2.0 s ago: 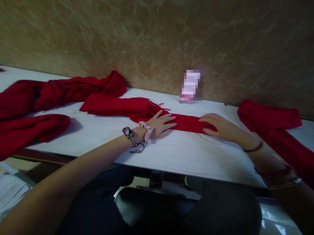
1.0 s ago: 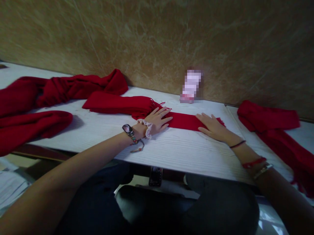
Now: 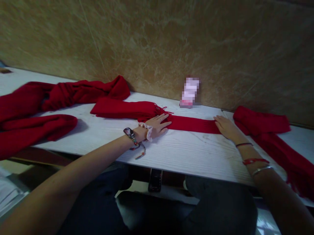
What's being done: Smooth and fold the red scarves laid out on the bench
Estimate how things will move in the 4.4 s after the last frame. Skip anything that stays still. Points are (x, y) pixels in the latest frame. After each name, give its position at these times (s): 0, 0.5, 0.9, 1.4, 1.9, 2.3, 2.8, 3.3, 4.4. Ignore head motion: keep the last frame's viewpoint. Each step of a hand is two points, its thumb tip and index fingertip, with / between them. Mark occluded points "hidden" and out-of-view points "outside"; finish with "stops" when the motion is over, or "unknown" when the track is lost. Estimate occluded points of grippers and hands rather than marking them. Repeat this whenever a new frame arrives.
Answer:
red fringed scarf: (149, 114) (145, 114) (140, 112) (140, 112) (141, 110) (148, 113) (143, 115) (150, 116) (144, 110)
left hand: (166, 129)/(172, 124) (130, 109)/(127, 100) (125, 114)/(124, 103) (126, 111)/(125, 103) (126, 113)/(125, 102) (127, 116)/(126, 104) (103, 110)/(109, 103) (138, 107)/(145, 109) (156, 125)/(166, 125)
right hand: (216, 123)/(213, 118) (157, 118)/(154, 105) (149, 114)/(144, 108) (152, 109)/(145, 108) (162, 105)/(154, 104) (202, 121)/(192, 121) (207, 126)/(197, 126) (207, 128)/(195, 121) (204, 125)/(192, 125)

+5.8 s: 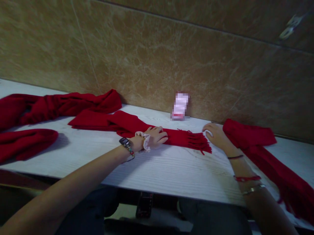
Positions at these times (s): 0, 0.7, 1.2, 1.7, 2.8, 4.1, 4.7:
left hand: (167, 138)/(168, 135) (174, 142)/(177, 135) stops
right hand: (207, 133)/(202, 133) (192, 142)/(187, 140) (201, 136)/(195, 132) (195, 139)/(195, 140) (202, 134)/(196, 131) (195, 149)/(194, 150) (195, 152)/(195, 153)

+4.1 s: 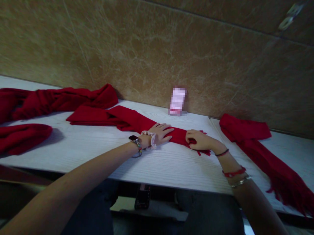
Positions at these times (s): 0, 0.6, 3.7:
red fringed scarf: (137, 121) (137, 121) (139, 128)
right hand: (191, 144)/(190, 145) (191, 146)/(191, 147) (167, 145)/(166, 135)

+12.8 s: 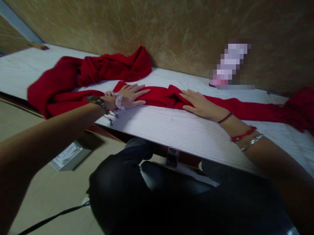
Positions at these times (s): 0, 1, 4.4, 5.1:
red fringed scarf: (176, 98) (173, 97) (149, 102) (148, 104)
left hand: (145, 102)/(148, 91) (122, 82)/(129, 77) (61, 74)/(63, 68) (62, 87)/(72, 81)
right hand: (184, 107)/(180, 95) (183, 110)/(178, 100) (164, 116)/(156, 107) (171, 113)/(161, 111)

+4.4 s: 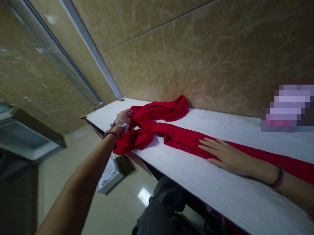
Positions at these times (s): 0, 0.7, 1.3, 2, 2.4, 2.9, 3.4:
red fringed scarf: (189, 140) (189, 142) (190, 145) (188, 145) (189, 145) (209, 151) (235, 156)
left hand: (131, 117)/(132, 113) (129, 125)/(135, 120) (126, 126)/(129, 125) unknown
right hand: (208, 160)/(198, 147) (215, 155)/(202, 151) (218, 163)/(204, 153) (210, 162)/(194, 156) (210, 162)/(194, 156) (235, 173)/(222, 154) (271, 178)/(247, 161)

